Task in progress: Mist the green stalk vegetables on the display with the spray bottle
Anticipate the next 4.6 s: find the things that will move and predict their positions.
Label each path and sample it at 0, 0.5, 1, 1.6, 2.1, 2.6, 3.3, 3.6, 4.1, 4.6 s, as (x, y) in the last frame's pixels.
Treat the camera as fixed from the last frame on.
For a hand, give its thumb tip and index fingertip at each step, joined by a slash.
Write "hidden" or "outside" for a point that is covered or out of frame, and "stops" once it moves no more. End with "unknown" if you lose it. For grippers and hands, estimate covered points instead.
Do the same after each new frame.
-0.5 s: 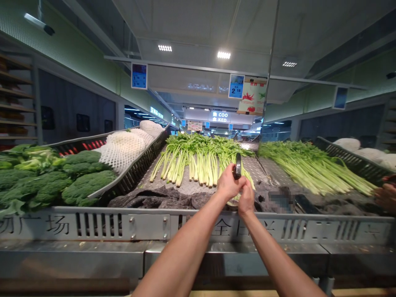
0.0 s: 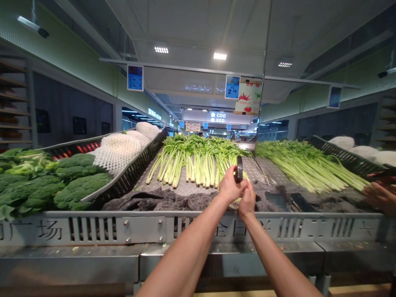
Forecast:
clear spray bottle with black nozzle: (236, 186) (239, 188) (235, 187) (232, 188) (226, 186) (213, 184) (208, 185) (200, 184) (193, 184) (187, 184)
left hand: (245, 180)/(238, 168) (248, 182)/(241, 170) (243, 181)/(238, 171) (240, 182)/(236, 173) (233, 180)/(229, 170) (219, 178)/(216, 171) (215, 178)/(211, 171) (206, 177)/(203, 169) (199, 177)/(196, 171) (194, 175)/(189, 166)
right hand: (246, 187)/(240, 179) (248, 189)/(242, 181) (243, 188)/(237, 181) (240, 187)/(234, 180) (234, 186)/(229, 178) (220, 183)/(216, 176) (216, 184)/(212, 177) (208, 183)/(204, 175) (200, 182)/(197, 176) (195, 182)/(194, 176)

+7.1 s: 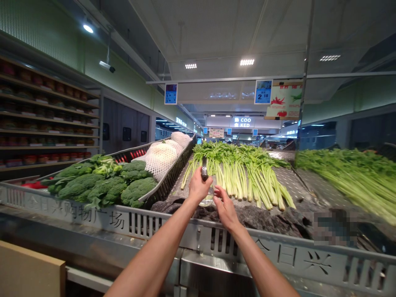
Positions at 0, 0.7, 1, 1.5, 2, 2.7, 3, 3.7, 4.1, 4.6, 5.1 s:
clear spray bottle with black nozzle: (205, 184) (215, 188) (219, 187) (219, 186) (223, 189) (220, 187) (222, 188) (229, 191) (234, 193) (248, 197) (248, 199)
left hand: (210, 177)/(206, 170) (220, 182)/(216, 172) (222, 186)/(215, 174) (218, 190)/(216, 184) (222, 193)/(216, 192) (219, 190)/(217, 192) (218, 190)/(220, 192) (223, 195)/(224, 196) (229, 197)/(230, 198) (244, 199)/(243, 205) unknown
right hand: (215, 197)/(215, 186) (212, 181)/(215, 172) (215, 177)/(221, 170) (214, 176)/(217, 169) (218, 179)/(221, 174) (215, 178)/(217, 172) (218, 177)/(219, 174) (225, 179)/(226, 177) (232, 181)/(233, 177) (244, 183)/(244, 181) (243, 185)/(243, 184)

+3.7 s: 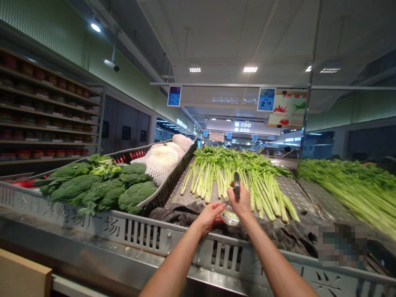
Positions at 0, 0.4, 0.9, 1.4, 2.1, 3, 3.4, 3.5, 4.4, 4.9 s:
clear spray bottle with black nozzle: (233, 201) (239, 204) (253, 209) (253, 211) (254, 210) (270, 215) (275, 219) (277, 218) (287, 221) (290, 219)
left hand: (227, 205)/(228, 206) (234, 207)/(234, 208) (249, 211)/(248, 217) unknown
right hand: (230, 188)/(230, 185) (236, 191)/(237, 186) (249, 193)/(249, 191) (248, 195)/(247, 194) (250, 195)/(250, 194) (267, 196)/(265, 194) (272, 199)/(271, 196) (275, 199)/(274, 195) (285, 200)/(284, 196) (288, 198)/(287, 197)

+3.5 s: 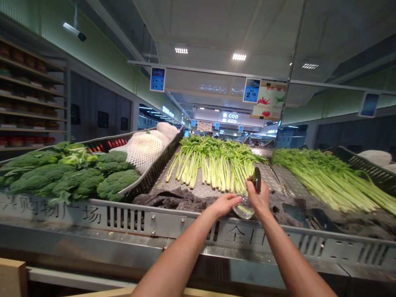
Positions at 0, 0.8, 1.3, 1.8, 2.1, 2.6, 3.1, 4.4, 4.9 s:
clear spray bottle with black nozzle: (249, 196) (257, 198) (259, 196) (257, 187) (256, 184) (253, 185) (251, 178) (228, 178) (218, 178)
left hand: (245, 198)/(243, 199) (252, 197)/(250, 201) (254, 195)/(252, 202) (250, 186)/(249, 190) (250, 184)/(248, 187) (248, 184)/(246, 189) (244, 178)/(243, 182) (223, 180)/(224, 183) (212, 180)/(213, 182)
right hand: (249, 181)/(248, 178) (257, 181)/(257, 179) (259, 179)/(259, 179) (256, 170)/(255, 169) (256, 167)/(255, 167) (252, 168)/(251, 168) (250, 162)/(249, 163) (227, 164)/(227, 164) (216, 163)/(215, 164)

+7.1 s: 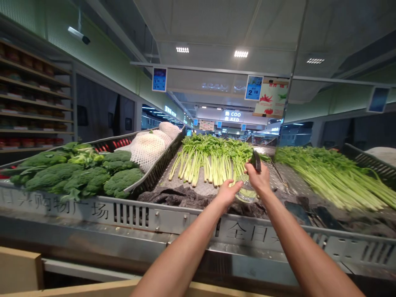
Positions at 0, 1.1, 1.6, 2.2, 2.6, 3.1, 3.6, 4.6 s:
clear spray bottle with black nozzle: (251, 180) (261, 188) (258, 186) (245, 181) (235, 179) (223, 178) (212, 177) (207, 178)
left hand: (243, 181)/(235, 181) (254, 188)/(250, 191) (251, 186)/(248, 190) (238, 182)/(236, 186) (229, 180)/(228, 185) (217, 179)/(217, 184) (205, 180)/(204, 182) (201, 179)/(201, 183)
right hand: (247, 164)/(246, 162) (260, 172)/(260, 171) (257, 169)/(257, 171) (244, 165)/(243, 169) (234, 164)/(234, 166) (222, 163)/(222, 166) (210, 162)/(210, 164) (205, 162)/(205, 165)

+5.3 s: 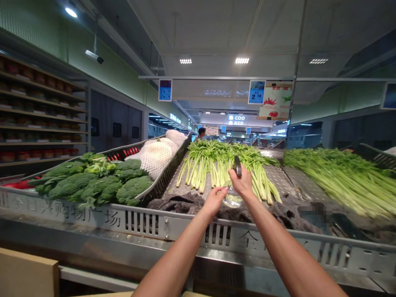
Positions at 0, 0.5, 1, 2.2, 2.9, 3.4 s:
clear spray bottle with black nozzle: (235, 185) (254, 200) (251, 198) (257, 204) (252, 202) (233, 195)
left hand: (228, 187)/(228, 190) (255, 212)/(246, 198) unknown
right hand: (231, 170)/(231, 170) (253, 182)/(253, 180) (245, 186)/(249, 178) (257, 191)/(259, 187) (251, 188)/(254, 185) (225, 180)/(226, 177)

